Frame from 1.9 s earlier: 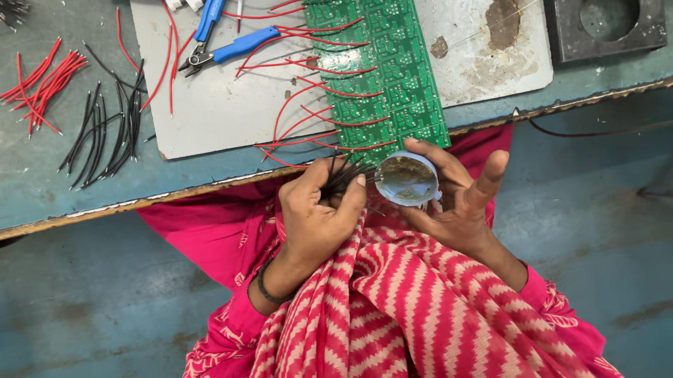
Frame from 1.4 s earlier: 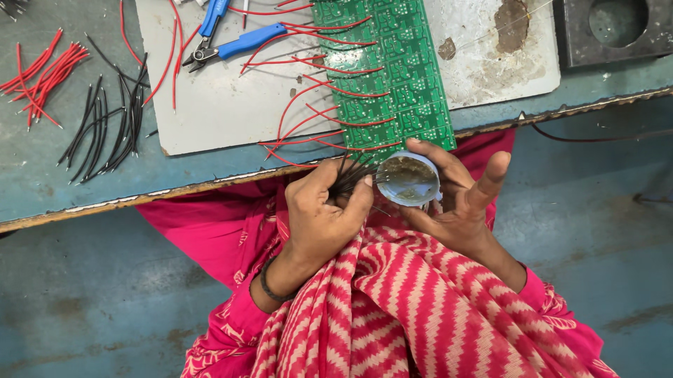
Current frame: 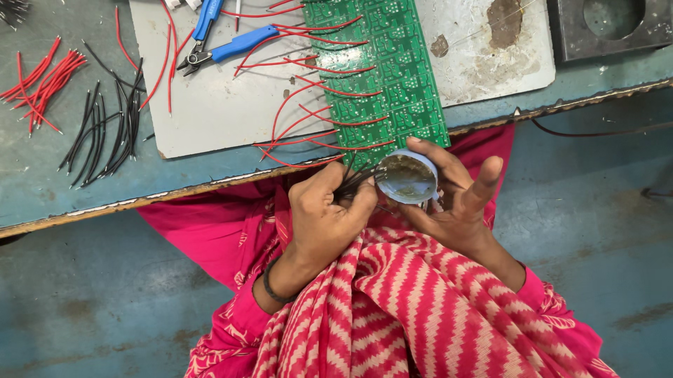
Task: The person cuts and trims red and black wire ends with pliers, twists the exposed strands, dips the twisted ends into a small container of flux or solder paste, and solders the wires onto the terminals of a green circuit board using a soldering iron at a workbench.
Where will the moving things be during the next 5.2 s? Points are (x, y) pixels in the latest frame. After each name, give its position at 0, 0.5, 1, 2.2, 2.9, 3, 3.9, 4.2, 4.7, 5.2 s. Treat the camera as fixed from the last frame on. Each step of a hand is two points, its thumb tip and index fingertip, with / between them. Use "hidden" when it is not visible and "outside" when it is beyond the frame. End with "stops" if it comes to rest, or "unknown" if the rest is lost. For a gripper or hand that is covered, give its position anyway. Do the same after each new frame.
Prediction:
small blue flux container: (406, 177) (412, 183) (416, 188) (429, 175) (421, 175) (417, 179) (407, 184) (405, 184) (410, 181) (406, 185)
bunch of short black wires: (352, 183) (345, 176) (345, 167) (355, 190) (345, 182) (346, 183) (353, 185) stops
left hand: (368, 178)/(348, 190) (362, 177)/(359, 188) (358, 175)/(361, 181) (368, 195)/(364, 183) (358, 186)/(349, 187) (360, 188)/(349, 190) (364, 187)/(344, 195) (364, 186)/(343, 195) (366, 185)/(349, 189) (367, 188)/(352, 186)
right hand: (396, 194)/(500, 165) (401, 200)/(503, 169) (406, 203)/(508, 176) (414, 203)/(532, 144) (409, 202)/(520, 144) (405, 203)/(515, 152) (397, 205)/(501, 178) (396, 206)/(500, 177) (398, 198)/(507, 175) (395, 205)/(501, 180)

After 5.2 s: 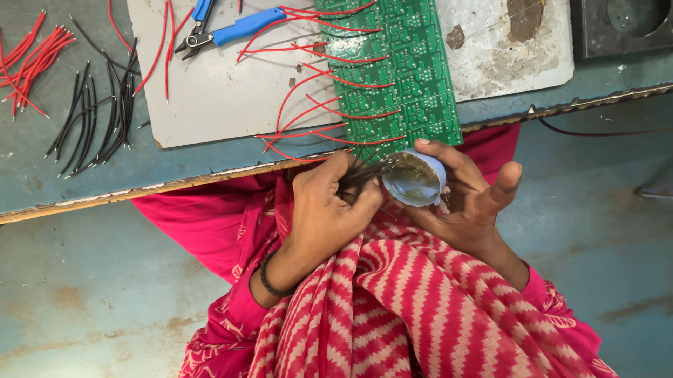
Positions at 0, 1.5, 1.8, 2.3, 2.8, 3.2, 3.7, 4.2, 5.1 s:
small blue flux container: (413, 178) (415, 177) (414, 178) (416, 179) (414, 178) (413, 175) (546, 77) outside outside
bunch of short black wires: (361, 175) (360, 178) (364, 176) (369, 175) (354, 172) (319, 159) (291, 167) (192, 39) outside
left hand: (372, 181)/(357, 178) (371, 175)/(360, 154) (374, 172)/(365, 154) (376, 172)/(368, 155) (362, 171)/(353, 151) (343, 155)/(335, 140) (298, 177)/(308, 171) (203, 52)/(201, 54) outside
right hand: (400, 199)/(516, 173) (400, 202)/(526, 169) (398, 200)/(524, 171) (400, 200)/(523, 172) (398, 201)/(522, 172) (402, 201)/(523, 148) (512, 100)/outside outside outside

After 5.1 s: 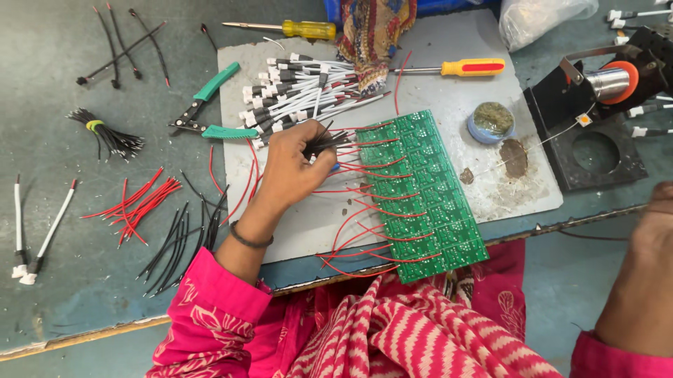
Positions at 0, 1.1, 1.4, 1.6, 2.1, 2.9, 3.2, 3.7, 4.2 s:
bunch of short black wires: (324, 142) (333, 128) (338, 129) (340, 129) (338, 138) (329, 143) stops
blue soldering iron: hidden (577, 119) (513, 98) (506, 98) (604, 90) (629, 199) (623, 194) (623, 193) (627, 190)
left hand: (327, 150)/(323, 146) (341, 140)/(331, 136) (344, 137)/(334, 131) (346, 137)/(336, 132) (343, 145)/(334, 140) (337, 152)/(327, 149) stops
right hand: outside (618, 114)/(592, 122) (542, 73)/(518, 87) (533, 75)/(512, 88) (650, 72)/(652, 75) (656, 188)/(658, 188) (650, 183)/(646, 186) (651, 182)/(644, 184) (653, 179)/(651, 180)

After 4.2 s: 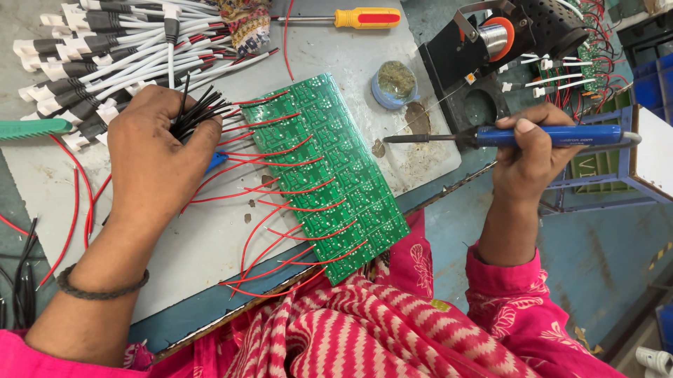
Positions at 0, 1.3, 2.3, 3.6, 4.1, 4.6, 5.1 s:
bunch of short black wires: (193, 116) (209, 99) (220, 100) stops
blue soldering iron: (509, 136) (463, 69) (386, 69) (380, 66) (363, 26) (365, 16) (355, 15)
left hand: (209, 123)/(196, 122) (219, 112)/(203, 110) (219, 116)/(208, 114) (223, 116)/(212, 116) stops
right hand: (529, 124)/(526, 125) (505, 50)/(481, 66) (406, 46)/(400, 58) (396, 46)/(386, 62) (368, 5)/(362, 25) outside/(373, 4) outside/(352, 10)

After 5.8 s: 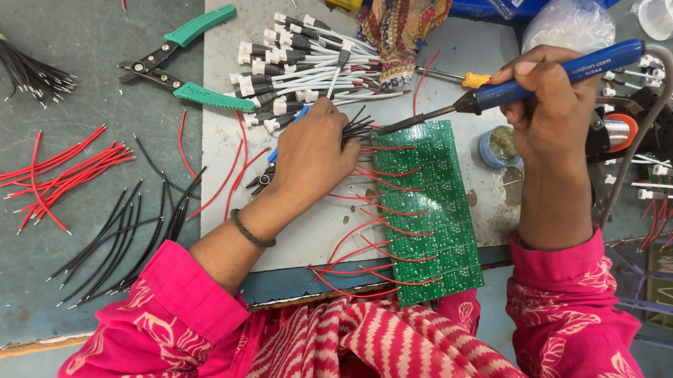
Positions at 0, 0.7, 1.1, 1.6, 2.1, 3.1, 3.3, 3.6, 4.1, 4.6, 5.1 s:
bunch of short black wires: (355, 128) (353, 128) (353, 129) (347, 119) (348, 153) (343, 157) stops
blue soldering iron: (509, 91) (505, 94) (500, 97) (539, 93) (528, 126) (486, 139) (483, 138) (483, 145) (492, 146) (487, 151) (491, 148)
left hand: (351, 141)/(341, 133) (351, 141)/(341, 133) (352, 142)/(340, 134) (352, 126)/(340, 125) (350, 163)/(352, 150) (348, 165)/(340, 158) (347, 165)/(338, 159) (346, 167)/(337, 162) stops
right hand: (532, 72)/(518, 84) (528, 72)/(516, 86) (523, 74)/(512, 89) (585, 71)/(573, 92) (577, 115)/(561, 135) (513, 120)/(502, 135) (508, 121)/(499, 134) (506, 131)/(492, 141) (523, 131)/(509, 145) (507, 134)/(491, 141) (518, 135)/(503, 146)

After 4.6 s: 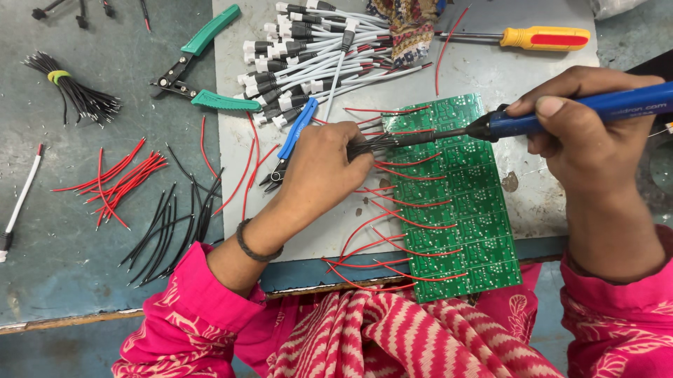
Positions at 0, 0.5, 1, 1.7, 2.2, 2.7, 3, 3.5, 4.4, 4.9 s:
bunch of short black wires: (365, 145) (364, 145) (367, 144) (364, 145) (363, 144) (342, 127) (306, 122) (359, 196) (369, 205) (364, 204)
blue soldering iron: (526, 124) (535, 118) (526, 123) (538, 119) (536, 119) (550, 114) (557, 113) (581, 99) (422, 112) (401, 127)
left hand: (366, 155)/(352, 152) (367, 154)/(354, 150) (368, 154)/(356, 149) (366, 154)/(353, 149) (364, 152)/(354, 148) (351, 126)/(353, 137) (328, 125)/(336, 112) (360, 202)/(363, 188) (369, 215)/(376, 193) (369, 212)/(374, 194)
right hand: (551, 100)/(533, 109) (571, 99)/(553, 114) (549, 106)/(529, 116) (575, 100)/(558, 115) (575, 99)/(554, 113) (599, 100)/(577, 122) (618, 104)/(594, 123) (656, 102)/(612, 93) (410, 172)/(412, 136) (412, 176)/(394, 153)

